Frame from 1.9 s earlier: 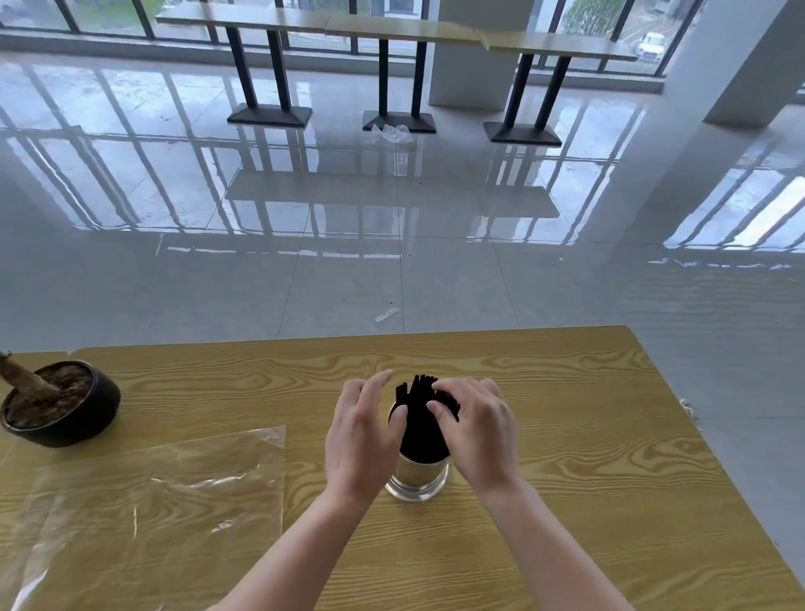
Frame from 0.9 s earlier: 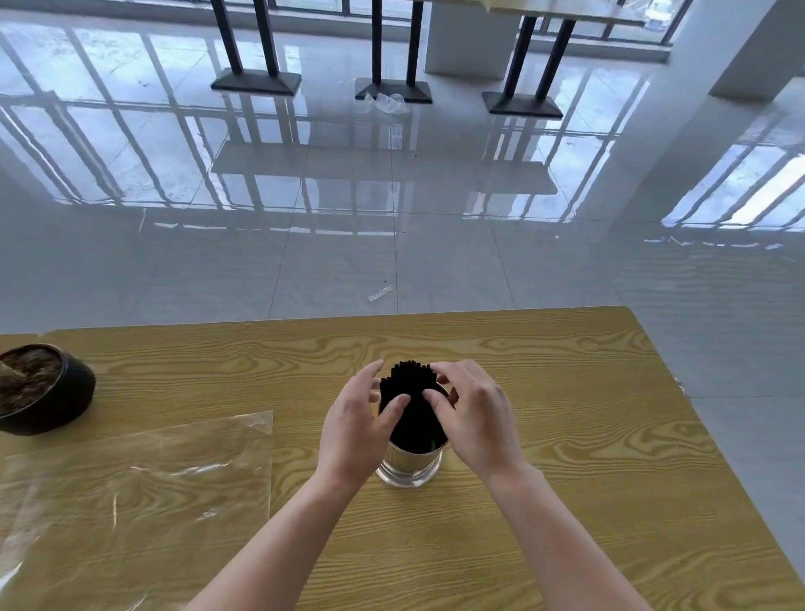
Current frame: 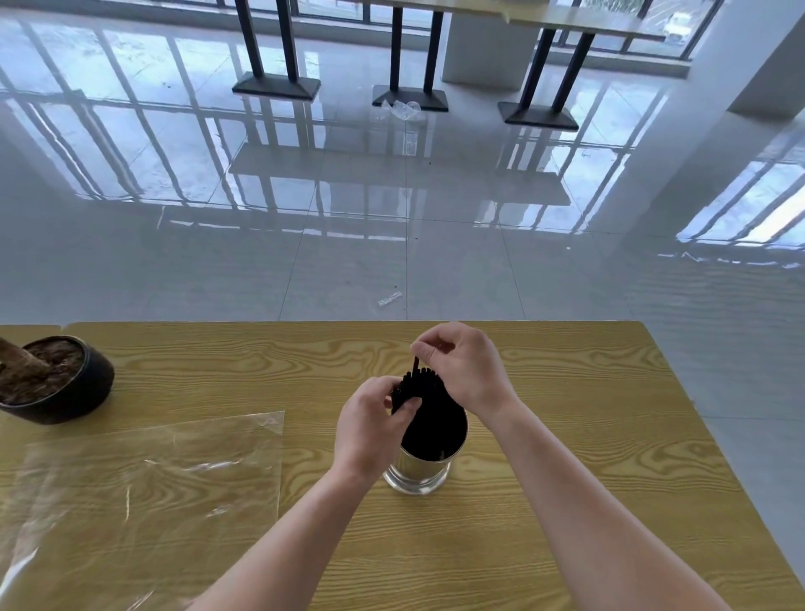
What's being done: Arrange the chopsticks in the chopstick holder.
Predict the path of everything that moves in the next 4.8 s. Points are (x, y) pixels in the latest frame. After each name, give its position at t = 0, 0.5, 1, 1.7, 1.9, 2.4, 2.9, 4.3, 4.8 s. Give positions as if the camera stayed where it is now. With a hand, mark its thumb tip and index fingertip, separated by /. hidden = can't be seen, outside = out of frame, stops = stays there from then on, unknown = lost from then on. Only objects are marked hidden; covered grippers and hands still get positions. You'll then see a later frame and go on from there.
single black chopstick: (415, 372) (406, 357) (374, 323) (459, 386) hidden hidden hidden hidden hidden
left hand: (418, 399)/(415, 389) (414, 344)/(413, 338) (325, 300)/(327, 300) (404, 392)/(391, 365) (408, 391)/(399, 362) (414, 393)/(422, 369) (414, 396)/(419, 369) (407, 397)/(417, 369) (399, 395)/(406, 361)
right hand: (412, 345)/(415, 352) (440, 333)/(437, 326) (438, 355)/(447, 336) (449, 385)/(453, 394) (432, 402)/(439, 385) (449, 393)/(449, 387) (448, 370)/(444, 363) (429, 363)/(431, 363) (482, 293)/(482, 287)

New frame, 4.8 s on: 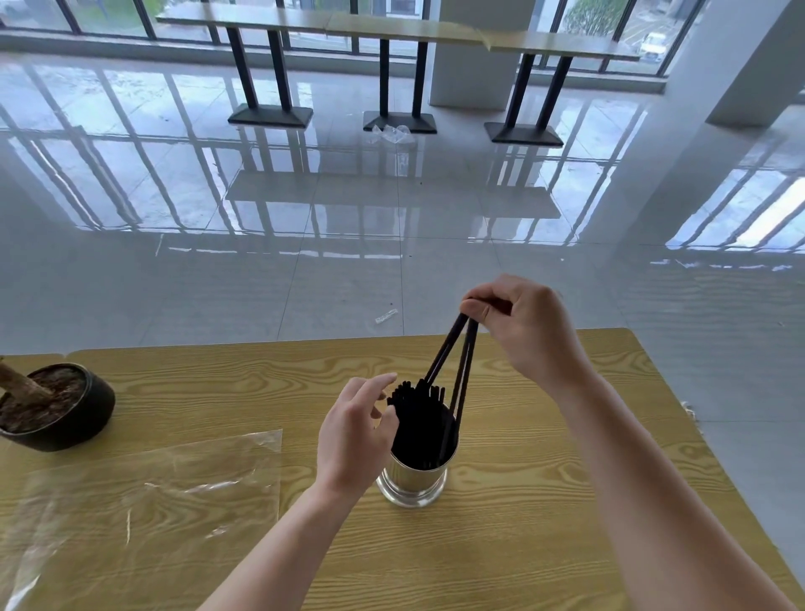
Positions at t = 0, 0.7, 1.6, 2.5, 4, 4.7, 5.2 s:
small bunch of black chopsticks: (455, 365) (422, 352) (412, 363) (429, 376) hidden hidden hidden
left hand: (391, 407)/(396, 374) (445, 375)/(464, 383) (427, 344)/(436, 367) (446, 371)/(441, 378) (410, 427)/(400, 371) (413, 431)/(410, 375) (401, 430)/(392, 372)
right hand: (462, 305)/(463, 301) (490, 316)/(489, 318) (439, 402)/(422, 394) (456, 370)/(450, 336) (431, 409)/(433, 374) (433, 413)/(430, 370) (436, 405)/(434, 364)

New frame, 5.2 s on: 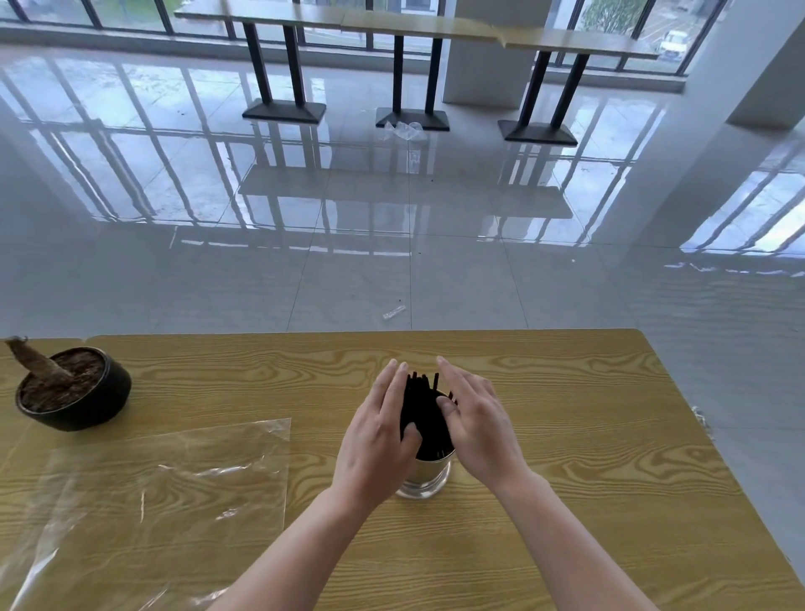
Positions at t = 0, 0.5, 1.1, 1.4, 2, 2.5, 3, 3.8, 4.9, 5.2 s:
left hand: (408, 420)/(401, 364) (414, 417)/(413, 359) (413, 411)/(387, 377) (418, 404)/(418, 395) (415, 413)/(391, 369) (421, 413)/(393, 369) (420, 404)/(424, 383) (418, 400)/(413, 399) (409, 401)/(402, 383) (419, 408)/(402, 373)
right hand: (443, 397)/(442, 357) (440, 395)/(448, 354) (432, 395)/(436, 367) (427, 397)/(426, 357) (427, 406)/(434, 353) (432, 406)/(433, 353) (433, 402)/(437, 362) (416, 394)/(417, 363) (438, 391)/(443, 362) (436, 393)/(438, 361)

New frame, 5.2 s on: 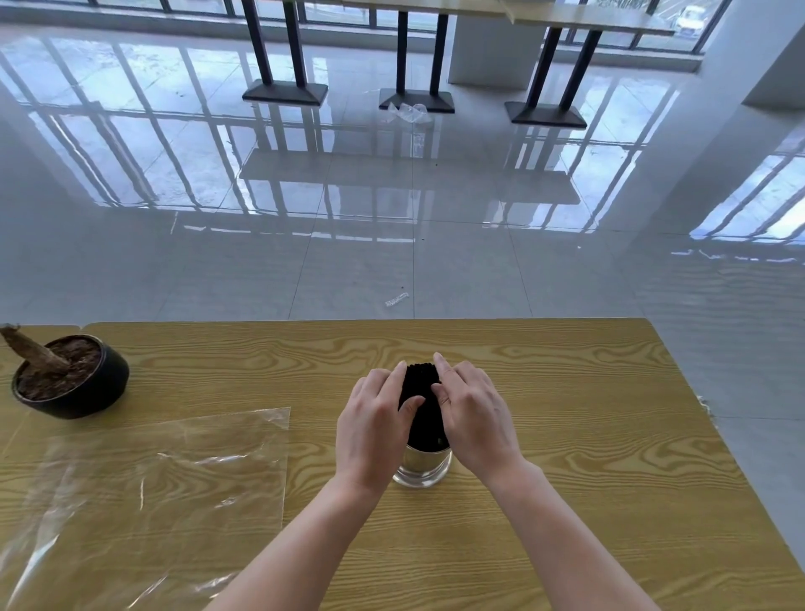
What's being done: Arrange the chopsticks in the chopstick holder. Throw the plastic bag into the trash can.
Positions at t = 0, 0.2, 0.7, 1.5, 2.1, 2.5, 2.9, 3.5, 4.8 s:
clear plastic bag: (151, 505) (151, 505) (151, 505) (151, 505) (151, 505) (151, 505) (151, 505) (151, 505) (147, 538)
left hand: (419, 400)/(402, 364) (415, 400)/(397, 362) (402, 389)/(393, 387) (397, 389)/(393, 389) (383, 404)/(358, 352) (296, 433)/(258, 379) (154, 482)/(116, 434) (37, 603)/outside outside
right hand: (436, 384)/(440, 351) (436, 385)/(442, 348) (439, 377)/(449, 351) (438, 381)/(443, 357) (424, 388)/(433, 353) (335, 414)/(339, 369) (244, 453)/(252, 416) (260, 488)/(296, 463) (242, 504)/(241, 506)

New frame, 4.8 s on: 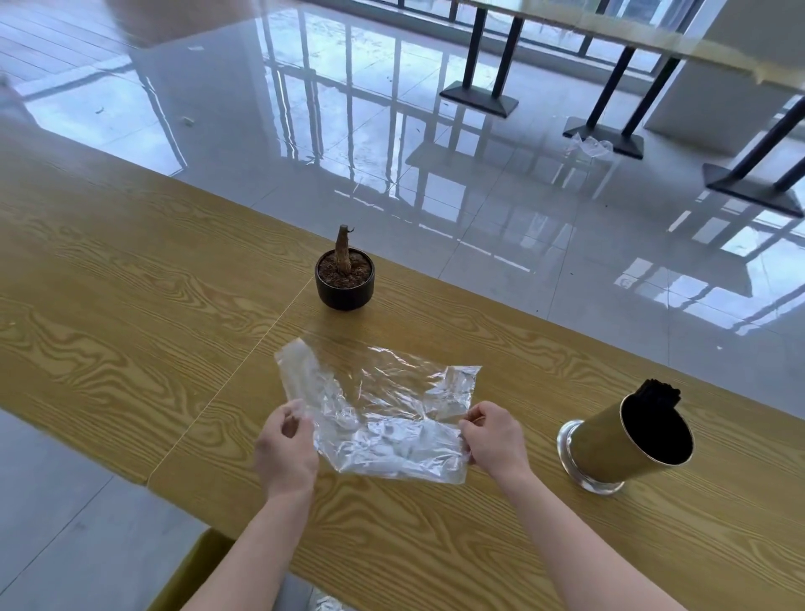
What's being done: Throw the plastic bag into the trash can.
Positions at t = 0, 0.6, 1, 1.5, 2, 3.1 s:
clear plastic bag: (380, 416) (377, 426) (346, 409) (220, 459) outside outside
left hand: (305, 416)/(301, 406) (389, 484)/(396, 476) (322, 452)/(300, 433) (191, 531)/(143, 510) outside outside/(190, 596)
right hand: (465, 424)/(464, 426) (402, 416)/(414, 427) (383, 407)/(380, 403) (275, 463)/(289, 468) outside (228, 607)/(224, 610)

